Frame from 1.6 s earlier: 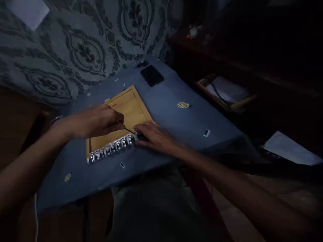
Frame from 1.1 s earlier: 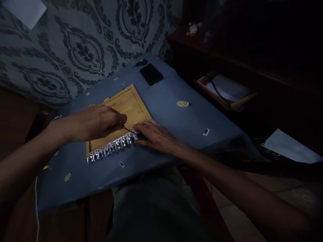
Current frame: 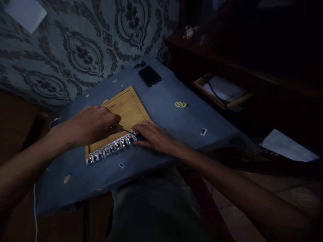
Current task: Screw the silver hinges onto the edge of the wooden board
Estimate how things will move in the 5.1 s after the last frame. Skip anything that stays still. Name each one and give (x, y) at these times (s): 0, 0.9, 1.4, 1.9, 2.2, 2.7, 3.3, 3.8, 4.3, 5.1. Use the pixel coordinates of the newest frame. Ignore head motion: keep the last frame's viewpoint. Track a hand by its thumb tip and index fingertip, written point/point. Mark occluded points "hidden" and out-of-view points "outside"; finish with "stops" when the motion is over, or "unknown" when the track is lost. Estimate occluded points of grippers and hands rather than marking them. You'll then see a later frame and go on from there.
yellow and black screwdriver: (121, 126) (122, 127) (125, 129) (114, 123) (114, 122) (123, 124) (120, 124) (123, 124) (97, 125) (112, 129)
left hand: (117, 128)/(108, 131) (120, 129)/(112, 132) (117, 124)/(118, 131) (109, 123)/(109, 125) (111, 124)/(113, 122) (118, 128)/(119, 126) (134, 139)/(129, 128) (116, 131)/(118, 130) (94, 124)/(89, 125) (106, 125)/(105, 128)

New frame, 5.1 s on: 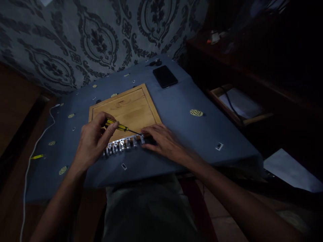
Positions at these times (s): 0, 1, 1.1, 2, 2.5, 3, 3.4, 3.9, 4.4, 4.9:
yellow and black screwdriver: (124, 128) (132, 127) (134, 128) (136, 126) (143, 129) (148, 131) (148, 131) (145, 133) (148, 132) (143, 131)
left hand: (117, 122)/(114, 125) (130, 121)/(124, 125) (135, 121)/(126, 125) (135, 112)/(136, 117) (136, 88)/(138, 104) (142, 89)/(142, 107) (142, 92)/(140, 108) (131, 81)/(141, 103) (135, 77)/(142, 106) (141, 89)/(141, 106)

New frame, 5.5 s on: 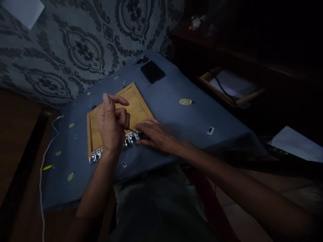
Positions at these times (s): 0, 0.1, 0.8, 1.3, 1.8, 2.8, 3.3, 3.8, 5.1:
yellow and black screwdriver: (127, 128) (129, 128) (128, 129) (129, 128) (127, 127) (123, 126) (121, 126) (124, 127) (127, 124)
left hand: (104, 86)/(124, 106) (106, 86)/(127, 107) (107, 89)/(122, 106) (112, 86)/(129, 110) (120, 92)/(126, 106) (97, 88)/(115, 112) (89, 89)/(107, 109) (96, 92)/(113, 111) (112, 85)/(123, 103)

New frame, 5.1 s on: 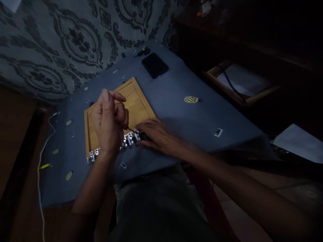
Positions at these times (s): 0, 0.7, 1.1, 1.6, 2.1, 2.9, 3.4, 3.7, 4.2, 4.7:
yellow and black screwdriver: (127, 128) (124, 128) (119, 130) (123, 130) (127, 131) (129, 130) (133, 127) (133, 129) (121, 129) (122, 129)
left hand: (108, 81)/(122, 103) (110, 86)/(117, 107) (79, 81)/(105, 111) (92, 83)/(114, 110) (114, 86)/(122, 109) (115, 88)/(122, 104) (131, 92)/(134, 110) (131, 93)/(134, 113) (104, 85)/(113, 107) (103, 85)/(118, 110)

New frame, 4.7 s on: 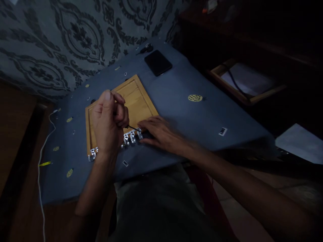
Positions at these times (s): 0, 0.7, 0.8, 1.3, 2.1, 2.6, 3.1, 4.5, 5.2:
yellow and black screwdriver: (128, 126) (130, 126) (131, 127) (135, 127) (128, 126) (128, 126) (131, 127) (142, 126) (128, 127)
left hand: (110, 79)/(122, 106) (120, 79)/(127, 102) (124, 83)/(127, 102) (136, 87)/(132, 97) (114, 86)/(116, 100) (118, 89)/(118, 100) (123, 92)/(120, 100) (147, 95)/(142, 105) (116, 86)/(118, 101)

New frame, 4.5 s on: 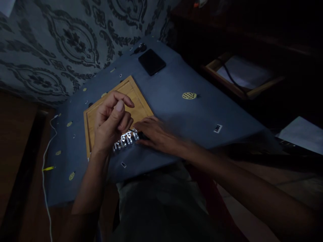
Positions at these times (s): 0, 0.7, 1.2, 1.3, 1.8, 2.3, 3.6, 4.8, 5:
yellow and black screwdriver: (130, 129) (119, 130) (120, 130) (121, 130) (120, 128) (126, 129) (115, 127) (118, 128) (118, 128)
left hand: (131, 100)/(130, 108) (102, 92)/(106, 106) (106, 95)/(110, 106) (109, 96)/(111, 105) (109, 92)/(111, 101) (98, 86)/(118, 106) (95, 96)/(100, 108) (101, 95)/(104, 108) (101, 96)/(105, 109)

